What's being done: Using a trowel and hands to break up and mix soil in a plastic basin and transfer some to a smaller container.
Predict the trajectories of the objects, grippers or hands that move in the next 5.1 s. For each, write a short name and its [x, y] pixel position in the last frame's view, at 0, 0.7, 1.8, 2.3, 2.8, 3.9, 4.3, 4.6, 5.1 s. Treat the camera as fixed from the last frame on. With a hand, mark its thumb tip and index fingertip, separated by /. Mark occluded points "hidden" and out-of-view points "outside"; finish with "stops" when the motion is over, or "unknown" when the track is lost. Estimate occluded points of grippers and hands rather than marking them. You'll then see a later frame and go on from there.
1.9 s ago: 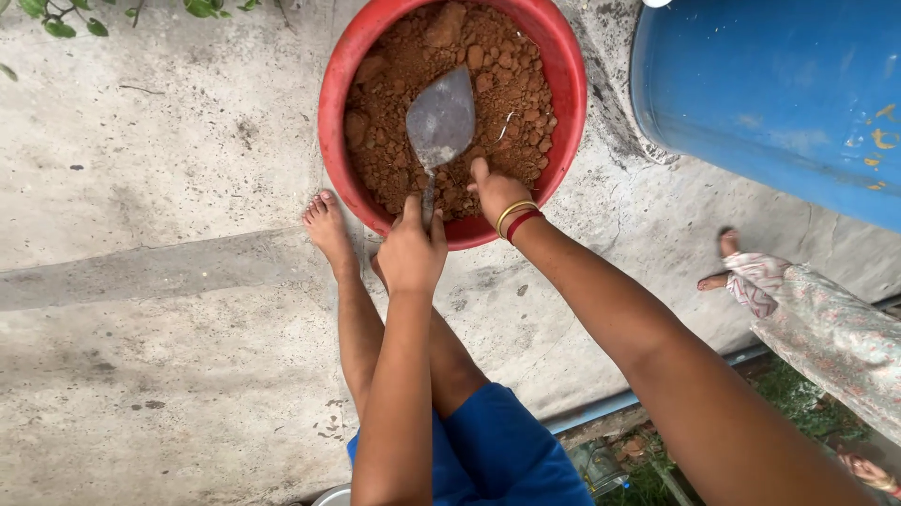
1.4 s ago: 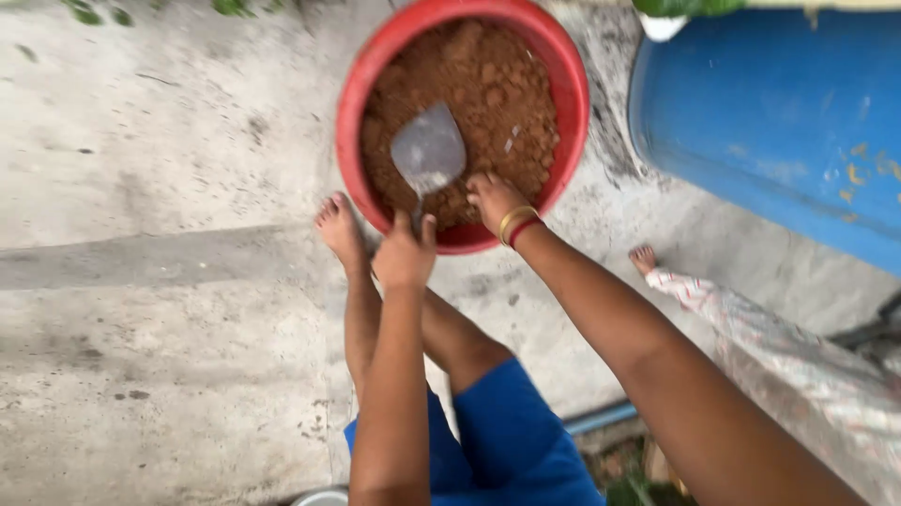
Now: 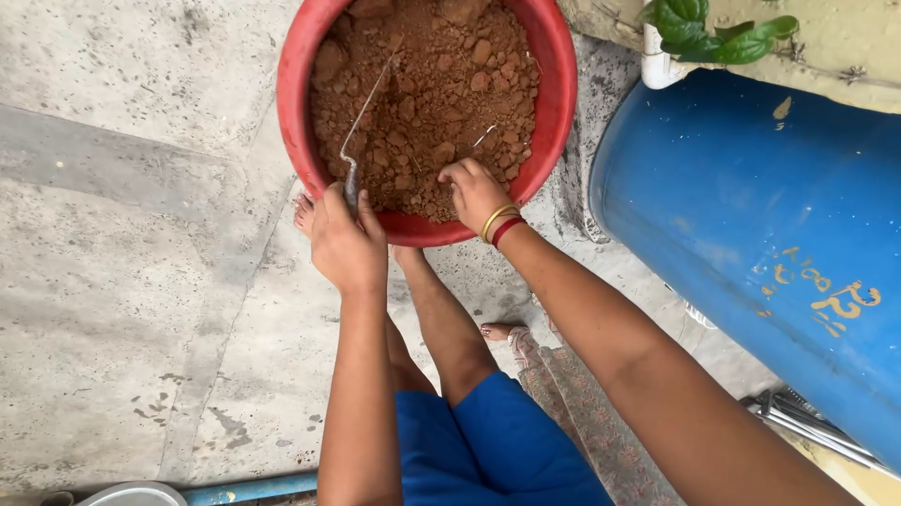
metal trowel with wooden handle: [358, 126] [340, 116] [360, 124] [360, 124] [360, 124] [391, 135] [401, 125] [410, 128] [418, 139]
left hand: [360, 193]/[343, 187] [348, 187]/[329, 181] [318, 202]/[312, 204] [318, 199]/[315, 202] [374, 213]/[322, 224] [404, 187]/[387, 191] [406, 189]/[390, 190] [408, 191]/[394, 197] [417, 190]/[400, 199]
right hand: [456, 188]/[443, 179] [441, 181]/[431, 170] [453, 141]/[441, 132] [447, 147]/[437, 135] [466, 132]/[466, 119] [484, 158]/[504, 117] [490, 156]/[506, 125] [489, 157]/[496, 134] [498, 146]/[507, 132]

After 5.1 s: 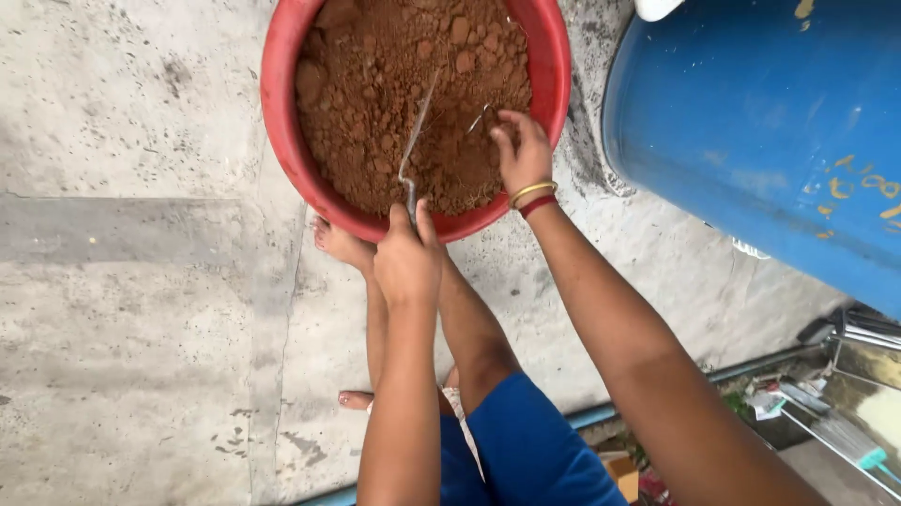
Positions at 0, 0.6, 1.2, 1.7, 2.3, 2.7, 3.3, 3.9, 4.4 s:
metal trowel with wooden handle: [412, 143] [399, 144] [423, 119] [419, 122] [411, 125] [383, 57] outside outside outside
left hand: [422, 199]/[407, 211] [408, 206]/[393, 211] [443, 201]/[420, 215] [486, 215]/[457, 218] [449, 187]/[422, 186] [402, 118]/[373, 120] [383, 62]/[365, 33] [362, 31]/[328, 9] [379, 43]/[346, 14]
right hand: [497, 130]/[502, 114] [504, 127]/[493, 117] [494, 145]/[490, 135] [506, 184]/[525, 141] [460, 213]/[497, 181] [405, 196]/[423, 179] [420, 199]/[427, 188] [384, 168]/[391, 161] [382, 199]/[404, 177]

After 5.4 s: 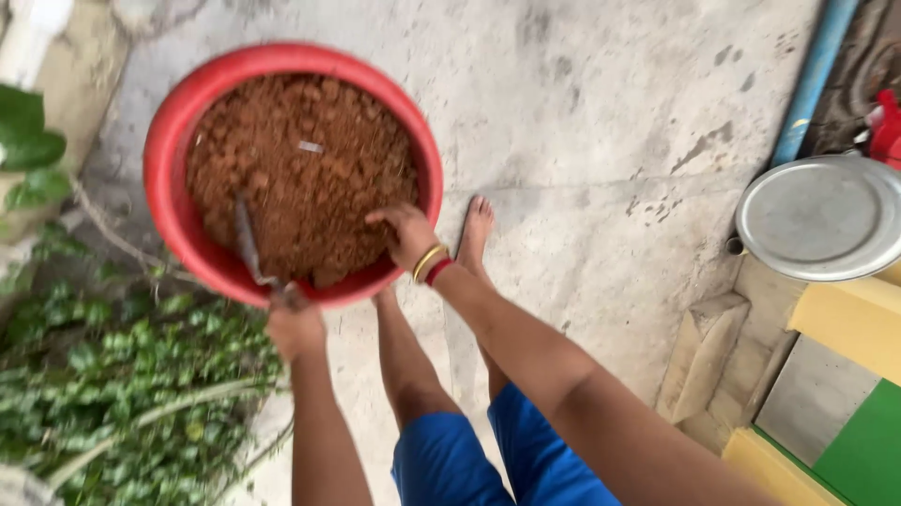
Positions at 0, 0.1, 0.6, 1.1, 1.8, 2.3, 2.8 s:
metal trowel with wooden handle: [249, 249] [229, 248] [266, 237] [283, 227] [238, 254] [263, 262] [286, 270]
left hand: [279, 283]/[281, 291] [287, 285]/[293, 298] [306, 262]/[291, 260] [311, 271]/[308, 288] [271, 303]/[275, 317] unknown
right hand: [391, 232]/[370, 217] [392, 231]/[373, 216] [389, 221]/[383, 178] [383, 218]/[376, 185] [342, 239]/[331, 211] [345, 231]/[335, 210] [330, 217]/[346, 220]

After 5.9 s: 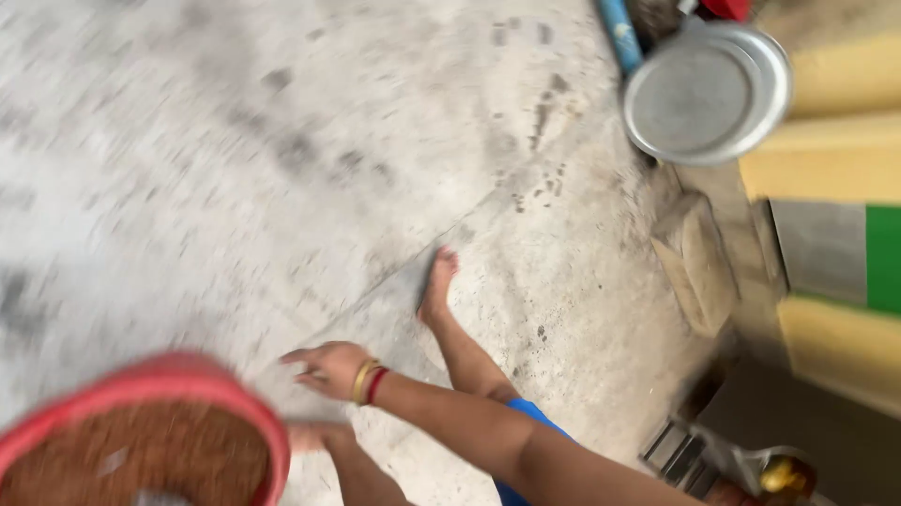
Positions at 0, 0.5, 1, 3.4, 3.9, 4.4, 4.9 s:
right hand: [301, 383]/[281, 361] [602, 177]/[606, 157] [608, 183]/[608, 176] unknown

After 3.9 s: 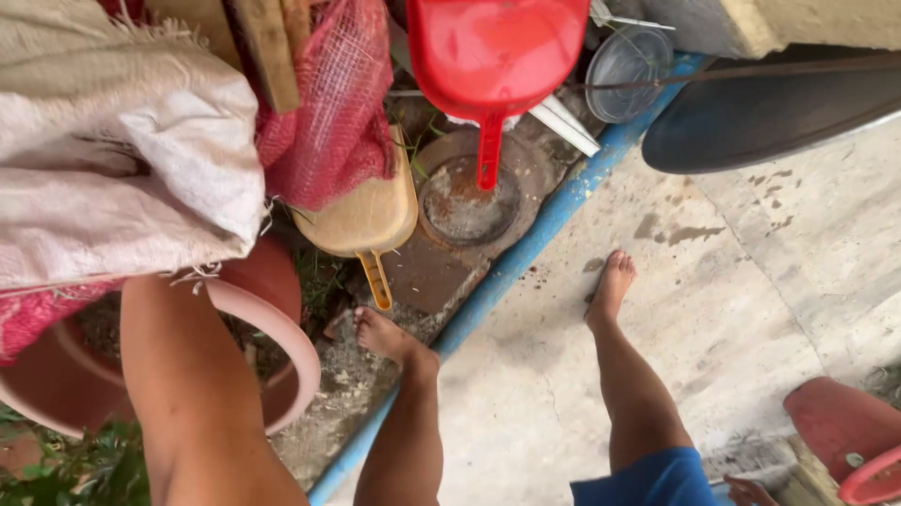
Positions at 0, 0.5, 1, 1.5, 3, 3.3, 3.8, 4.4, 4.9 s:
small paint-stained bucket: hidden hidden [178, 234] [179, 203] [101, 238] [426, 410] [656, 325] outside [758, 381]
left hand: [184, 268]/[194, 239] [151, 268]/[178, 236] [138, 210]/[132, 187] [128, 201]/[92, 175] [1, 245]/outside [381, 436]/[302, 466] [665, 342]/[627, 338] outside outside
right hand: [725, 481]/[715, 457] [716, 502]/[707, 485] [696, 489]/[689, 474] [674, 490]/[668, 478] [705, 472]/[694, 463] [682, 456]/[671, 445] outside/[580, 504] outside/[877, 417] [773, 385]/[753, 375]

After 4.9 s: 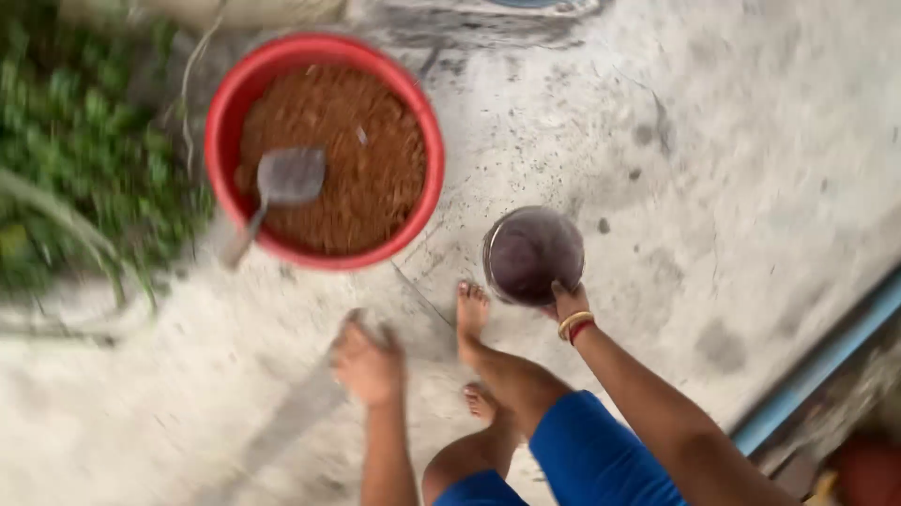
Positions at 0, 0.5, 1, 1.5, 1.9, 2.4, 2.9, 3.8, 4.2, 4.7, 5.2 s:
metal trowel with wooden handle: [279, 187] [279, 187] [279, 175] [340, 207] [325, 205] [256, 212] [213, 189] [321, 205] [242, 208] [206, 179] [277, 224]
small paint-stained bucket: [534, 256] [531, 220] [509, 191] [550, 180] [492, 202] [396, 171] [390, 165] [469, 182] [415, 179] [379, 158] [485, 191]
left hand: [385, 326]/[351, 320] [259, 253]/[243, 230] [265, 229]/[244, 229] [337, 234]/[329, 248] [320, 251]/[313, 270] [243, 280]/[238, 281] [218, 264]/[203, 264] [315, 251]/[309, 260] [231, 277]/[223, 281] [202, 259]/[180, 253] [240, 253]/[226, 245]
right hand: [555, 291]/[560, 286] [545, 250]/[560, 242] [518, 216]/[530, 211] [568, 217]/[581, 208] [542, 195]/[557, 176] [435, 139]/[449, 125] [443, 150]/[447, 132] [522, 174]/[536, 173] [470, 159]/[477, 144] [441, 143]/[441, 138] [538, 187]/[553, 183]

